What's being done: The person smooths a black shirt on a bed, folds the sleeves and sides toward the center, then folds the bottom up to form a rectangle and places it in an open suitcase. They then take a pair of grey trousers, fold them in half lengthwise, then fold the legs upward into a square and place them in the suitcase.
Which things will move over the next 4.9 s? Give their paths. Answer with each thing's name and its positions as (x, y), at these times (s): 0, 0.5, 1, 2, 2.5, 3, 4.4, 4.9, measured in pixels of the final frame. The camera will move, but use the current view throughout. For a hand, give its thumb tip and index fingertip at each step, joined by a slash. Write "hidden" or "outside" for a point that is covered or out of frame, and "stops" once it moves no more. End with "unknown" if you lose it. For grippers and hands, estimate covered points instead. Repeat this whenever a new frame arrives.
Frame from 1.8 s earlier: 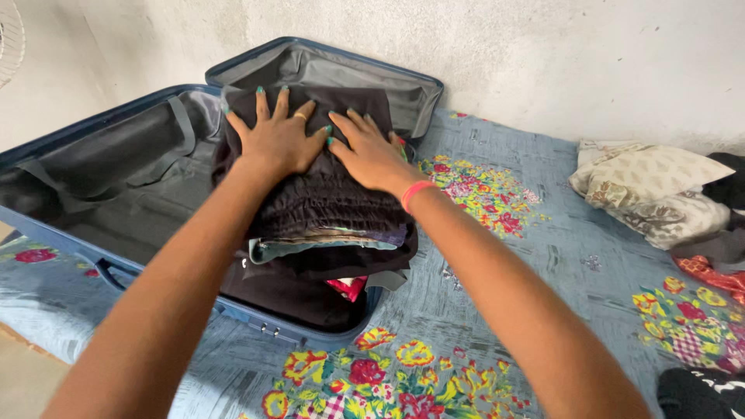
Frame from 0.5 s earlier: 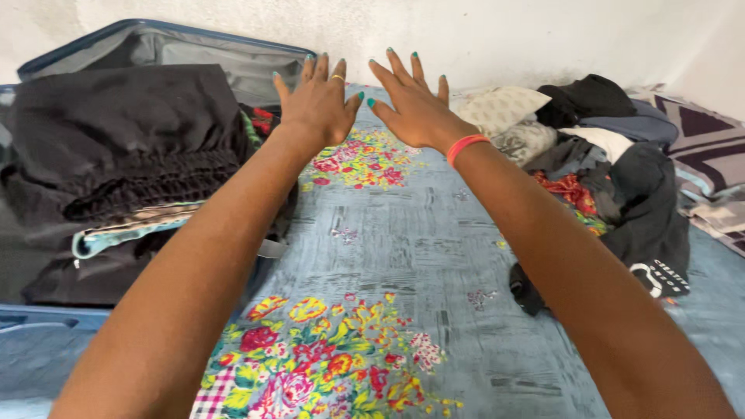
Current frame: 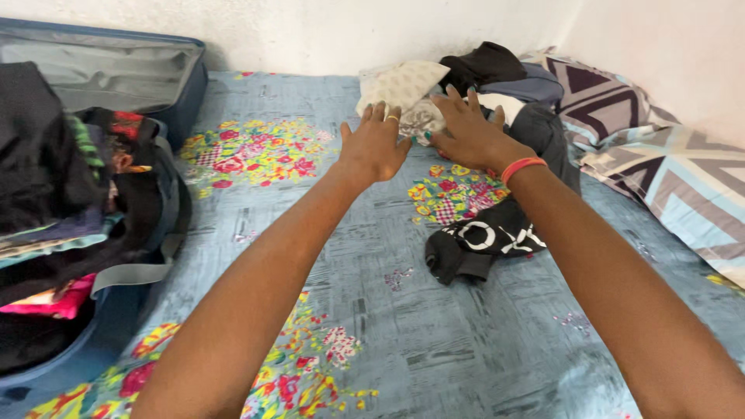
black T-shirt with white lettering: (512, 221) (512, 221) (531, 193) (379, 179) (417, 192) (329, 216) (331, 217) (323, 204)
left hand: (408, 144)/(394, 107) (458, 227)/(447, 210) (436, 241)/(440, 234) (284, 127)/(288, 135) (326, 189)/(341, 191) (257, 227)/(259, 227) (255, 222)/(248, 218) (204, 196)/(205, 209)
right hand: (431, 141)/(437, 99) (506, 236)/(509, 207) (519, 237)/(511, 222) (504, 182)/(520, 177) outside (250, 129)/(229, 84) (380, 230)/(399, 244) (399, 228)/(417, 224)

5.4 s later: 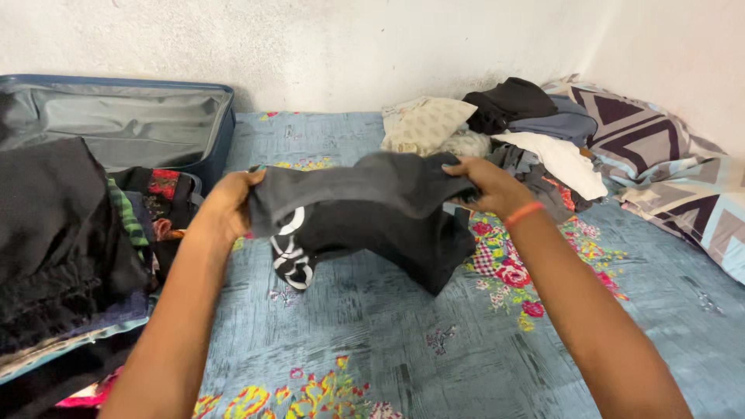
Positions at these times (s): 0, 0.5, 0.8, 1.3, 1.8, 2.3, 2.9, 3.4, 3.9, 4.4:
black T-shirt with white lettering: (370, 209) (365, 153) (364, 264) (373, 308) (376, 307) (376, 307) (376, 307) (368, 300) (378, 300) (370, 275)
left hand: (249, 159)/(254, 161) (203, 131)/(218, 134) (259, 330)/(263, 327) outside (358, 322)/(341, 290) (346, 261)/(326, 237) (276, 225)/(256, 214) (265, 216)/(262, 211) (303, 187)/(304, 178) (292, 170)/(292, 161)
right hand: (447, 158)/(442, 153) (527, 134)/(517, 114) (522, 295)/(514, 284) (536, 410)/(529, 379) (407, 314)/(411, 284) (406, 265)/(420, 239) (393, 244)/(400, 223) (395, 244)/(404, 223) (408, 175)/(400, 171) (406, 168)/(407, 162)

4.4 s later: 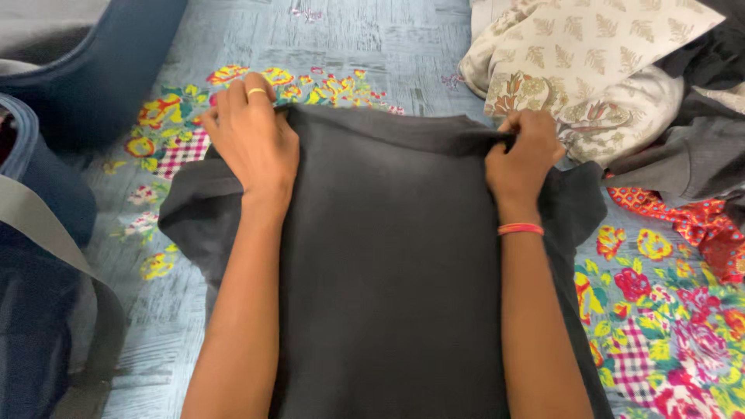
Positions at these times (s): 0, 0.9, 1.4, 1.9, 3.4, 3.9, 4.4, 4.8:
black T-shirt with white lettering: (390, 291) (384, 301) (393, 312) (393, 312) (422, 389) outside outside (456, 400)
left hand: (273, 117)/(272, 98) (253, 133)/(249, 119) (405, 179)/(395, 135) (361, 169)/(350, 132) outside outside outside outside
right hand: (502, 140)/(508, 129) (483, 138)/(492, 132) (429, 157)/(446, 120) (403, 164)/(406, 127) (241, 206)/(240, 200) (366, 237)/(375, 198) (399, 255)/(422, 205) (440, 227)/(449, 178)

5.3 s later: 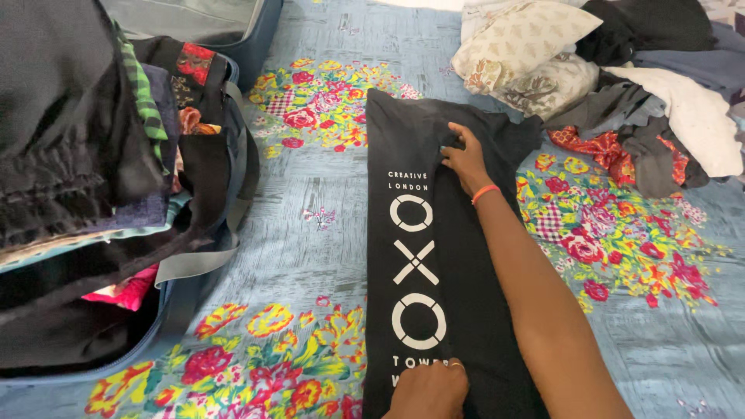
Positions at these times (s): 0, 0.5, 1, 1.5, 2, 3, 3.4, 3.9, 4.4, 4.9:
black T-shirt with white lettering: (448, 250) (450, 255) (448, 242) (457, 241) (456, 240) (457, 223) (451, 254) stops
left hand: (450, 398)/(446, 372) (422, 272)/(414, 242) (434, 280)/(417, 235) (436, 283)/(417, 237) (438, 282)/(418, 236) (441, 282)/(423, 235) (439, 279)/(420, 234) (439, 288)/(424, 240) (437, 307)/(424, 256) (442, 271)/(432, 233)
right hand: (441, 151)/(448, 125) (435, 171)/(439, 147) (435, 141)/(459, 127) (467, 127)/(465, 139) (478, 131)/(483, 129) (393, 138)/(387, 110) (397, 140)/(400, 108) (431, 220)/(441, 188) (440, 253)/(450, 222) (504, 277)/(529, 252)

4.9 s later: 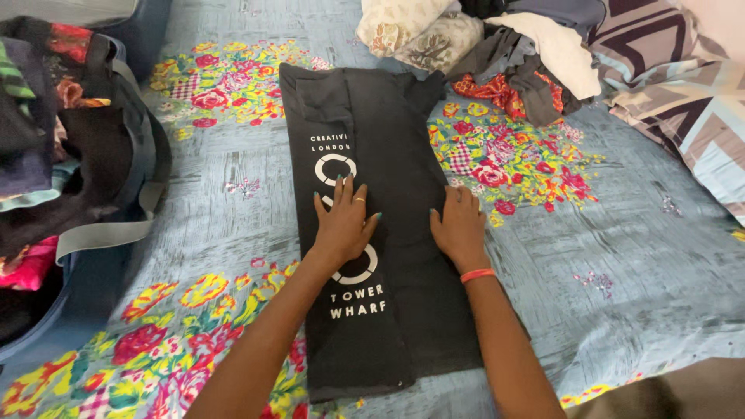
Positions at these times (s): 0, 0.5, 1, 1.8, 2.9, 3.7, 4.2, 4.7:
black T-shirt with white lettering: (390, 215) (390, 215) (382, 195) (346, 206) (335, 195) (327, 202) (330, 192) (331, 196)
left hand: (376, 217)/(361, 185) (438, 135)/(443, 112) (421, 123)/(419, 99) (329, 122)/(325, 90) (256, 70)/(258, 80) (272, 94)/(254, 85) (292, 104)/(278, 96) (279, 106)/(260, 104)
right hand: (432, 213)/(448, 186) (444, 218)/(463, 218) (458, 244)/(473, 237) (359, 312)/(366, 303) (327, 200)/(338, 164) stops

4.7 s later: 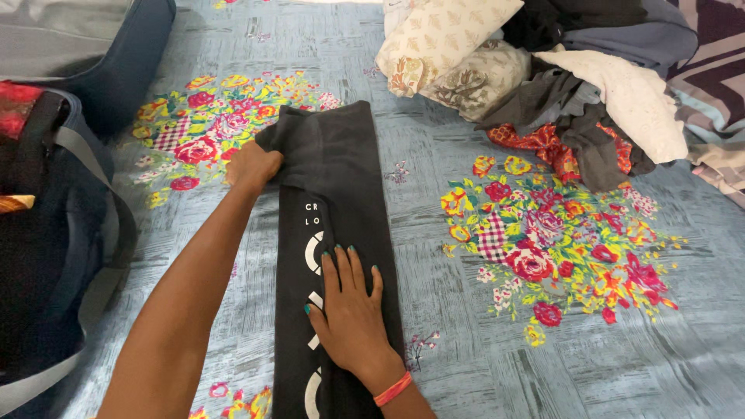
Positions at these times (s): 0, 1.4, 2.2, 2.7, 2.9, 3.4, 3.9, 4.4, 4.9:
black T-shirt with white lettering: (335, 256) (345, 268) (345, 268) (345, 268) (345, 268) (351, 294) (344, 312) (339, 330) (320, 357)
left hand: (275, 157)/(254, 152) (351, 164)/(340, 129) (308, 319)/(324, 276) outside/(327, 413) outside outside outside outside outside
right hand: (311, 307)/(328, 257) (310, 305)/(328, 253) (365, 288)/(360, 256) (378, 383)/(372, 331) (395, 402)/(416, 365) outside outside outside outside

